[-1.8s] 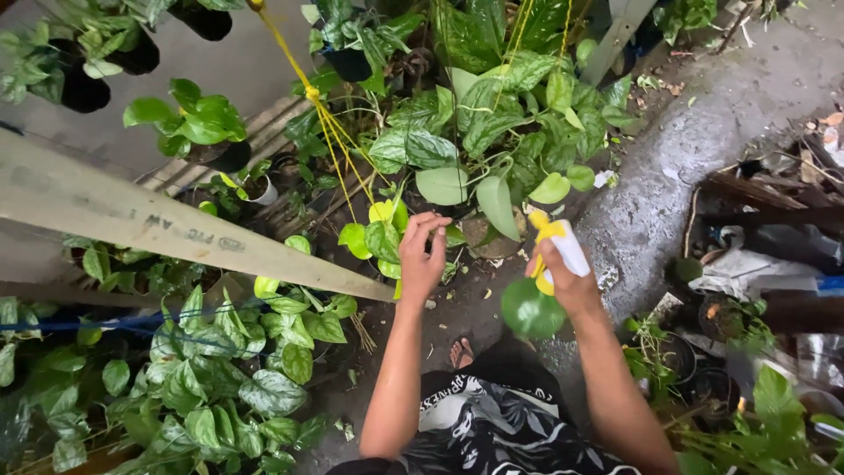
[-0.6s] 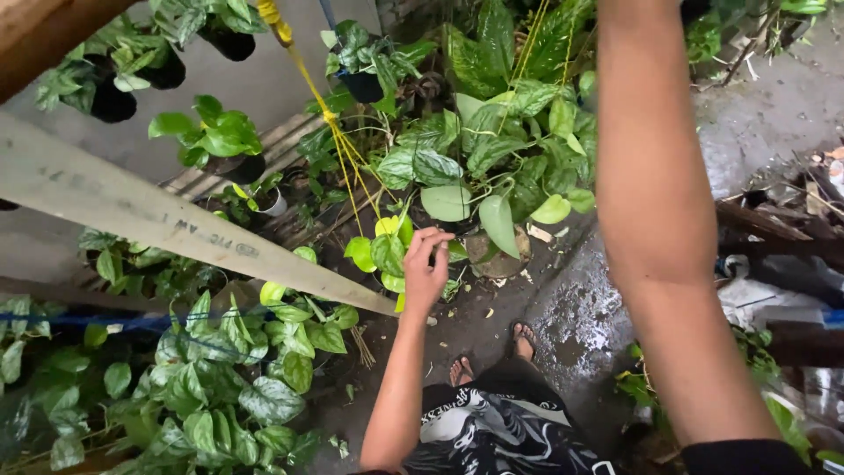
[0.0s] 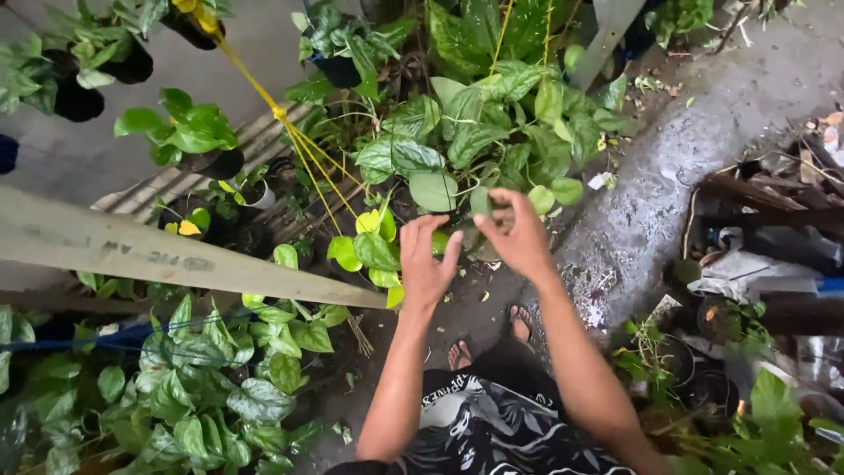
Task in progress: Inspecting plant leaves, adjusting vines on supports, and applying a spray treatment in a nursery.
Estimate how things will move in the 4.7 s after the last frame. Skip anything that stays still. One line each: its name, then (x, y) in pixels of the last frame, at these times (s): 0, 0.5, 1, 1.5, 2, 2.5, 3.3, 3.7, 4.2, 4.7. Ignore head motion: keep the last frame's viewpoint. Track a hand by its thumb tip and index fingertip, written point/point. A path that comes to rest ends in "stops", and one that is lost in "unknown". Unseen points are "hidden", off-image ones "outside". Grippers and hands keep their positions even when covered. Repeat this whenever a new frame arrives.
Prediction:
silver-green pothos vine: (464, 189) (472, 186) (470, 172) (474, 159) (471, 161) (480, 166) (484, 199) (476, 165) (512, 175) (481, 140)
left hand: (456, 232)/(447, 218) (448, 223)/(444, 219) (464, 213)/(450, 207) (451, 211)/(443, 213) (451, 216)/(443, 219) (446, 215)/(440, 213) (477, 229)/(455, 211) (433, 220)/(453, 212) (438, 218)/(457, 215) (441, 217)/(453, 209)
right hand: (475, 214)/(489, 190) (511, 210)/(510, 187) (495, 141)/(508, 114) (508, 142)/(531, 101) (473, 117)/(481, 111) (551, 144)/(547, 143) (489, 224)/(501, 201) (507, 177)/(507, 168) (506, 218)/(497, 200) (470, 176)/(471, 161)

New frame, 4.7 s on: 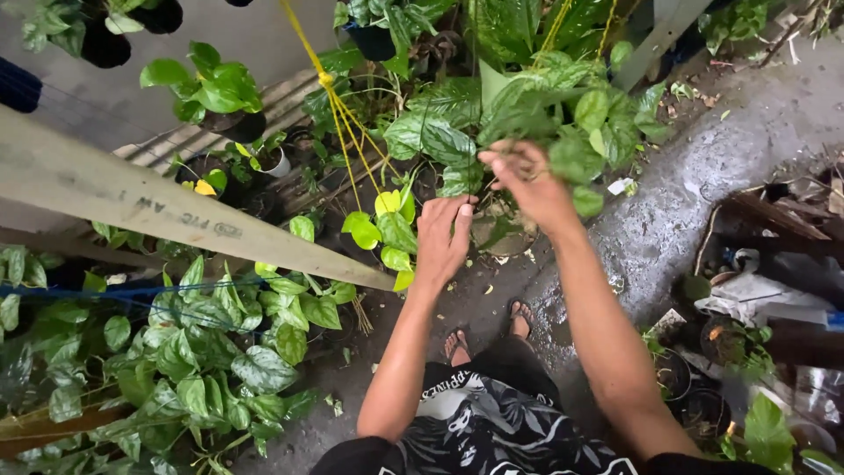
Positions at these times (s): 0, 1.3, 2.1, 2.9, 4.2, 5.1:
silver-green pothos vine: (514, 132) (498, 154) (507, 149) (504, 164) (473, 155) (481, 159)
left hand: (464, 207)/(476, 200) (442, 153)/(445, 139) (486, 178)/(491, 157) (467, 185)/(465, 177) (467, 212)/(473, 211) (463, 209)/(464, 208)
right hand: (498, 168)/(501, 152) (476, 231)/(480, 208) (525, 211)/(531, 201) (531, 156)/(531, 151) (493, 138)/(493, 125) (553, 155)/(540, 145)

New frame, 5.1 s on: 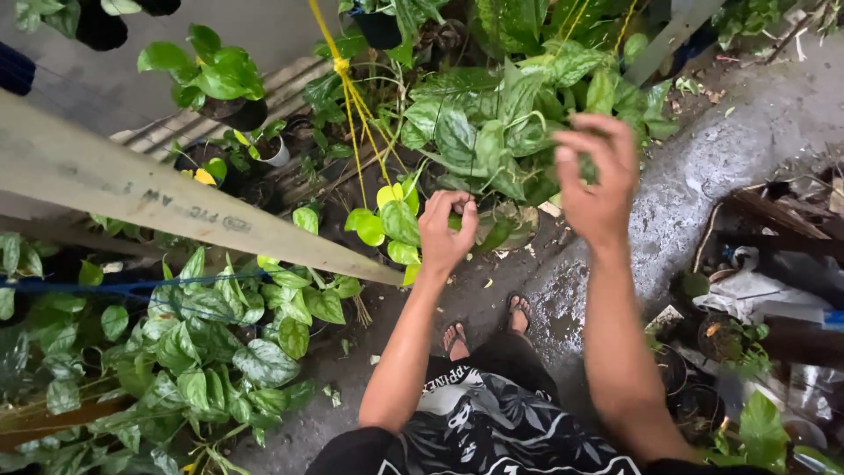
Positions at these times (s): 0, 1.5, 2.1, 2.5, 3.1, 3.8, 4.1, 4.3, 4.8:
silver-green pothos vine: (493, 152) (511, 155) (506, 150) (510, 164) (508, 187) (500, 201) (506, 196) (510, 196) (504, 201)
left hand: (471, 202)/(472, 201) (470, 208)/(473, 206) (473, 209)/(474, 204) (469, 205)/(467, 206) (465, 213)/(474, 200) (463, 233)/(441, 207) (461, 224)/(438, 198) (460, 226)/(429, 198) (458, 227)/(439, 204)
right hand: (567, 148)/(555, 138) (523, 167)/(531, 164) (512, 175)/(522, 160) (551, 173)/(553, 159) (551, 213)/(523, 207) (512, 263)/(512, 235) (568, 229)/(559, 203) (588, 220)/(571, 196) (487, 273)/(488, 279)

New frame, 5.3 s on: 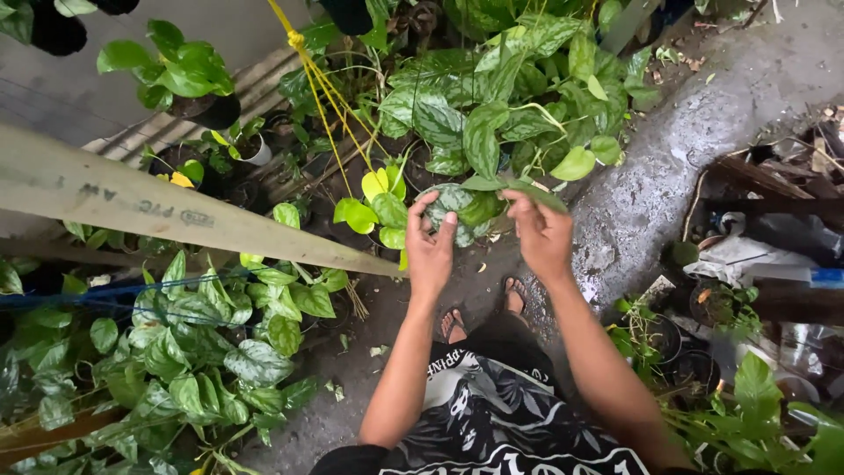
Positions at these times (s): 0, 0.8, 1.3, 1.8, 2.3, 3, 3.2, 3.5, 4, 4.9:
left hand: (448, 212)/(432, 189) (446, 211)/(434, 190) (437, 209)/(424, 190) (417, 224)/(399, 210) (476, 231)/(480, 234) (476, 227)/(483, 232) (474, 223)/(478, 229) (471, 219)/(473, 226) (483, 221)/(486, 224) (486, 247)/(488, 246)
right hand: (523, 202)/(505, 197) (504, 204)/(508, 199) (515, 205)/(515, 201) (521, 201)/(519, 199) (509, 214)/(510, 213) (507, 212)/(505, 215) (511, 213)/(509, 215) (511, 216)/(509, 216) (510, 214)/(508, 215) (501, 217)/(508, 216)

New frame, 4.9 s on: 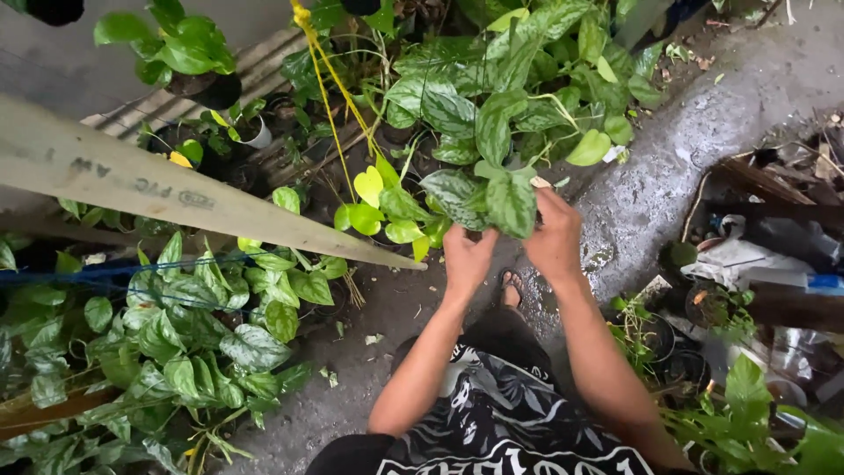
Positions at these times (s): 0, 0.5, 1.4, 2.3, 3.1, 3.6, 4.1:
left hand: (488, 237)/(489, 236) (489, 222)/(492, 214) (495, 209)/(498, 206) (517, 220)/(508, 202) (464, 194)/(481, 202) (489, 218)/(486, 208) (478, 221)/(467, 209)
right hand: (504, 208)/(512, 207) (507, 202)/(510, 195) (505, 203)/(505, 204) (530, 206)/(538, 177) (533, 179)/(531, 181) (502, 219)/(511, 183) (503, 207)/(504, 163)

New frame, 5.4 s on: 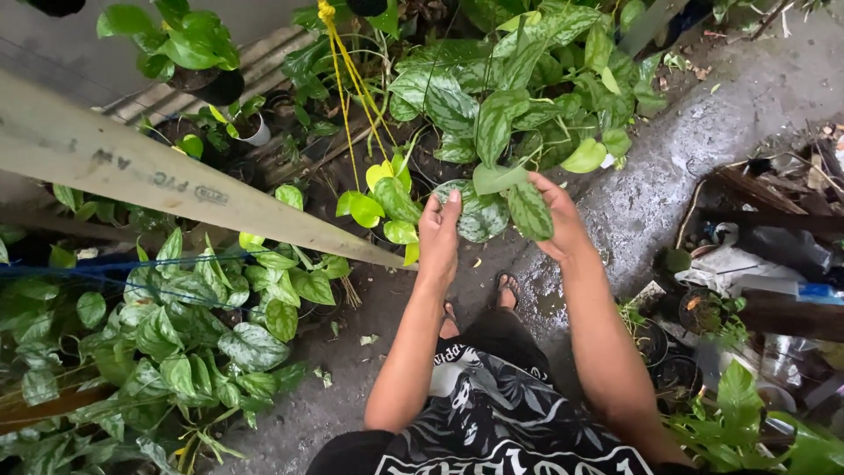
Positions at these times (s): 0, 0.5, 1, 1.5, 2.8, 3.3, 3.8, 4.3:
silver-green pothos vine: (498, 178) (499, 177) (494, 188) (499, 186) (513, 162) (510, 150) (507, 150) (496, 156)
left hand: (456, 196)/(436, 194) (459, 210)/(451, 199) (453, 236)/(446, 218) (471, 245)/(452, 213) (539, 206)/(541, 195) (558, 187)/(553, 185) (565, 173)/(561, 183) (552, 170)/(549, 188)
right hand: (517, 195)/(511, 175) (518, 193)/(520, 170) (518, 197)/(513, 200) (538, 193)/(519, 211) (549, 198)/(564, 186) (562, 179)/(573, 163) (570, 183)/(565, 170) (548, 177)/(543, 162)

